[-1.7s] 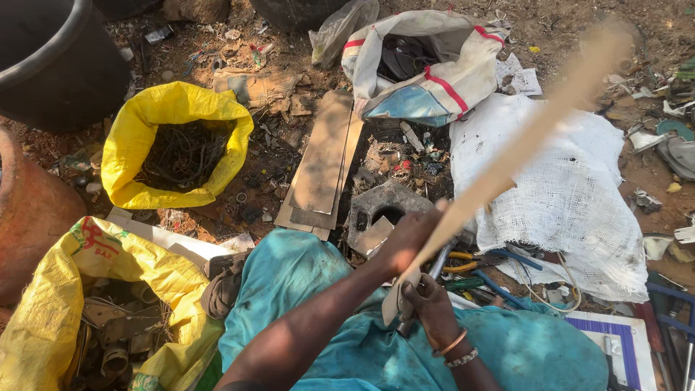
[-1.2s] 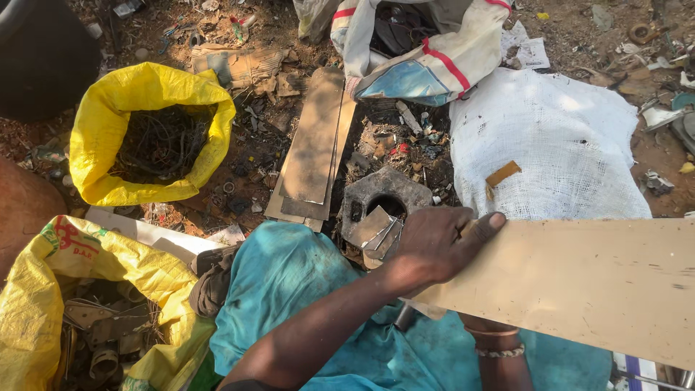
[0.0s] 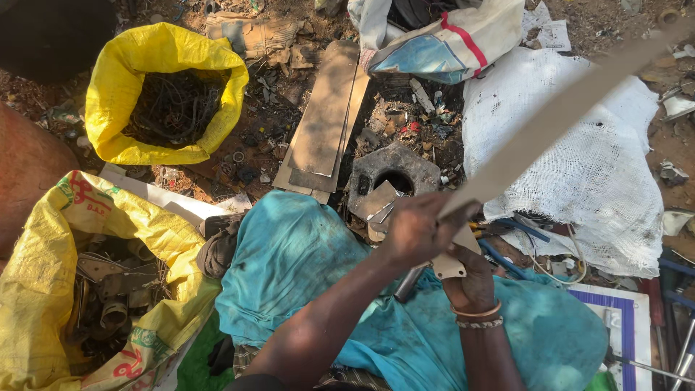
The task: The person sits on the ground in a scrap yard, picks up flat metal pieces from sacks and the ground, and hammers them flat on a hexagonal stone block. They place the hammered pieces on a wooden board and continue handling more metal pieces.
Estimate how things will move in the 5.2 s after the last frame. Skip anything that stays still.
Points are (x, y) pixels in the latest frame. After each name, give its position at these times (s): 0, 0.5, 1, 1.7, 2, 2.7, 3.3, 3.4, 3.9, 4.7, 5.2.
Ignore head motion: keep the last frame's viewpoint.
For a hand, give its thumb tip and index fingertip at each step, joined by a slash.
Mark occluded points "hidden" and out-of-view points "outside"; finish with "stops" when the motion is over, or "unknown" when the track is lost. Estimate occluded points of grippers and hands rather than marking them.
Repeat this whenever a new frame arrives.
beige metal fan blade: (554, 130) (402, 161) (390, 131) (548, 313) (564, 164) (316, 106) stops
beige fan blade mounting bracket: (450, 261) (434, 283) (455, 267) (418, 239) (466, 245) (459, 243) (420, 258) (422, 260) (415, 262) (469, 229) (442, 244)
left hand: (464, 215)/(468, 199) (381, 128)/(396, 135) (374, 110)/(382, 120) (483, 276)/(520, 261) (457, 217)/(470, 190) (321, 115)/(315, 112) (404, 188)/(430, 217) (405, 194)/(437, 219) (393, 218)/(428, 237) (474, 245)/(459, 185) (440, 246)/(446, 206)
right hand: (458, 246)/(452, 223) (448, 287)/(439, 242) (459, 261)/(459, 224) (454, 239)/(447, 226) (470, 242)/(473, 225) (476, 233)/(473, 218) (424, 255)/(424, 227) (422, 260)/(421, 227) (403, 275)/(410, 238) (452, 251)/(466, 235) (420, 275)/(426, 243)

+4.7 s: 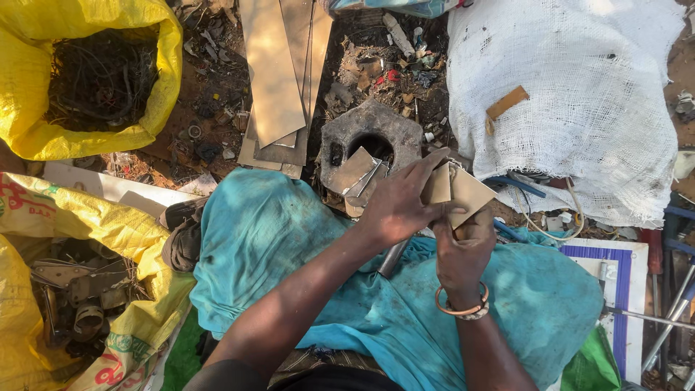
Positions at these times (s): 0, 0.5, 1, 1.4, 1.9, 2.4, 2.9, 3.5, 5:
beige fan blade mounting bracket: (456, 195) (425, 217) (408, 226) (424, 224) (443, 208) (407, 228) (409, 240) (452, 206) (409, 244)
left hand: (461, 216)/(443, 147) (422, 222)/(428, 174) (388, 171)/(411, 203) (388, 151)/(419, 200) (438, 224)/(424, 158) (407, 226)/(417, 196) (400, 161)/(428, 208) (456, 214)/(438, 170) (339, 147)/(348, 153)
right hand: (438, 219)/(454, 201) (402, 253)/(408, 215) (414, 234)/(407, 217) (414, 230)/(417, 221) (417, 230)/(420, 224) (410, 261)/(407, 213) (413, 238)/(410, 212) (440, 214)/(438, 215) (411, 234)/(415, 216)

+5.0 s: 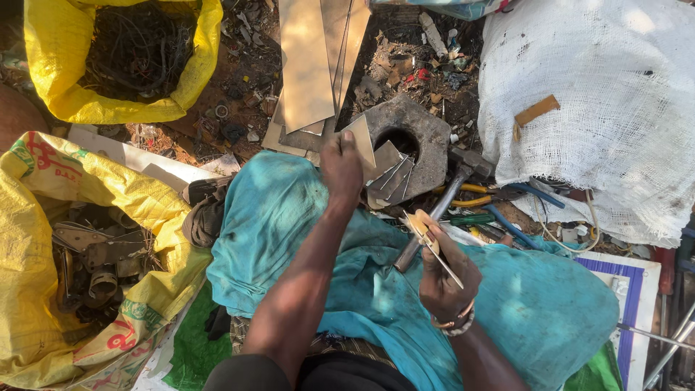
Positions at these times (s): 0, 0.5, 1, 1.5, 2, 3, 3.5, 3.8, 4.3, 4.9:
beige fan blade mounting bracket: (429, 239) (438, 199) (449, 206) (448, 248) (444, 246) (478, 215) (441, 254) (454, 249) (443, 255) (467, 229)
small tapered beige metal piece: (359, 141) (376, 165) stops
left hand: (363, 139)/(371, 147) (454, 205)/(427, 166) (456, 188)/(429, 205) (484, 213)/(461, 223) (475, 173)/(507, 162) (460, 211)/(454, 217) (466, 194)/(473, 171) (483, 227)/(507, 178) (460, 196)/(463, 168) (472, 195)/(482, 157)
right hand: (432, 229)/(437, 213) (437, 209)/(450, 187) (458, 203)/(438, 206) (481, 216)/(462, 205) (470, 205)/(446, 192) (511, 198)/(477, 213) (468, 219)/(450, 213) (475, 216)/(454, 200) (468, 221)/(450, 215) (483, 209)/(472, 203)

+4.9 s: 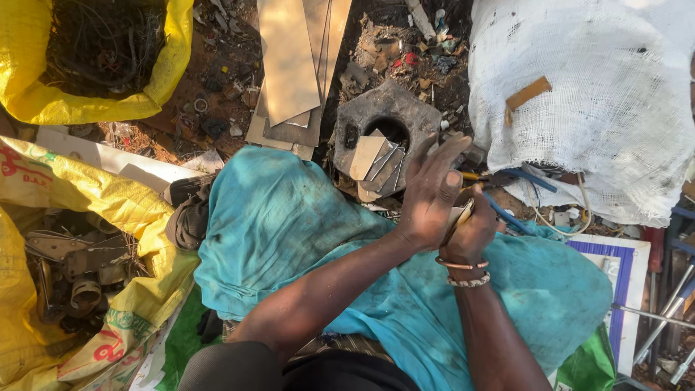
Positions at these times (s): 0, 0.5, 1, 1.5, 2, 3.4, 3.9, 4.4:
beige fan blade mounting bracket: (460, 217) (449, 233) (456, 237) (467, 204) (477, 205) (456, 191) hidden hidden
left hand: (466, 185)/(475, 144) (481, 199)/(499, 158) (482, 177)/(492, 146) (468, 215)/(455, 196) (459, 214)/(452, 208) (422, 205)/(400, 179) (172, 227)/(162, 214) (326, 174)/(338, 136)
right hand: (476, 196)/(464, 190) (470, 194)/(454, 184) (478, 202)/(460, 188) (497, 181)/(483, 192) (503, 181)/(486, 190) (491, 178)/(472, 177) (484, 179)/(456, 179) (469, 182)/(458, 182)

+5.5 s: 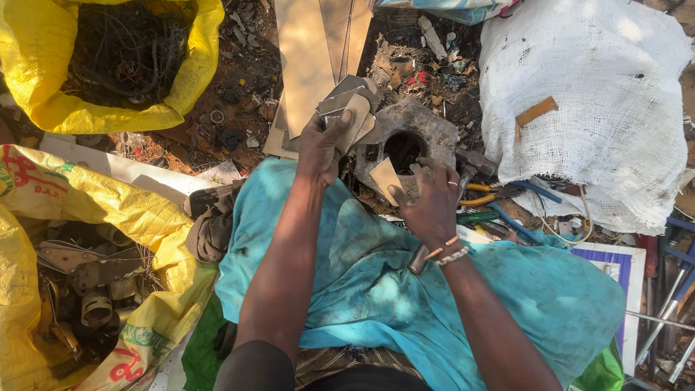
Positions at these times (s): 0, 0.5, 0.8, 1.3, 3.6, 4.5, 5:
beige metal fan blade: (305, 56) (305, 56) (305, 56) (305, 56) (297, 39) (464, 150) (390, 142)
stack of small metal offcuts: (349, 111) (383, 133) (386, 128) (336, 146) hidden hidden hidden
small rectangular beige metal piece: (388, 181) (396, 137) (392, 130) (351, 138) hidden hidden hidden
left hand: (348, 114)/(343, 100) (375, 125)/(378, 124) (379, 121)/(380, 125) (249, 121)/(259, 116) (336, 97)/(307, 76) (370, 136)/(370, 127) (352, 114)/(361, 131)
right hand: (395, 191)/(413, 174) (403, 143)/(416, 143) (394, 132)/(404, 115) (360, 121)/(354, 120) (470, 256)/(463, 250) (530, 162)/(551, 143) (425, 157)/(415, 109)

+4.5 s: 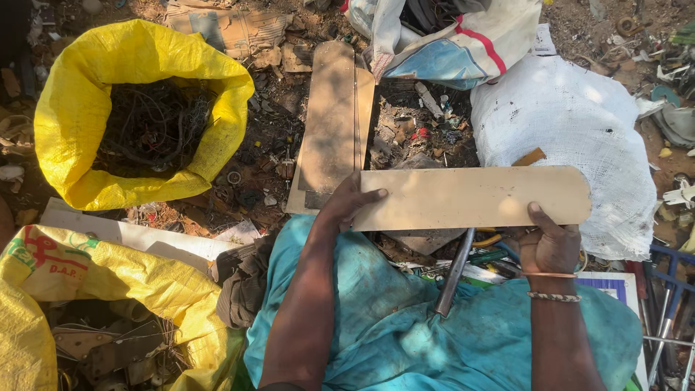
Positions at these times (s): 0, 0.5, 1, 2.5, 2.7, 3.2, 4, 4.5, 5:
beige metal fan blade: (472, 198) (403, 192) (394, 178) (368, 179) (372, 179) (375, 184) (364, 170) (388, 191) hidden
steel-handled hammer: (457, 266) (457, 266) (457, 266) (444, 200) (557, 187) (563, 192) (433, 204) (504, 249) (492, 236)
left hand: (382, 188)/(378, 179) (363, 169)/(367, 182) (367, 172)/(363, 167) (340, 164)/(337, 162) (342, 162)/(336, 161) (344, 165)/(334, 160) (334, 157)/(327, 153) (351, 169)/(351, 167) outside
right hand: (534, 206)/(548, 188) (442, 206)/(432, 165) (407, 222)/(415, 181) (438, 264)/(452, 255) (482, 230)/(495, 227) (493, 231)/(504, 236) (434, 251)/(446, 250) (484, 250)/(490, 258) (465, 236)/(465, 239)

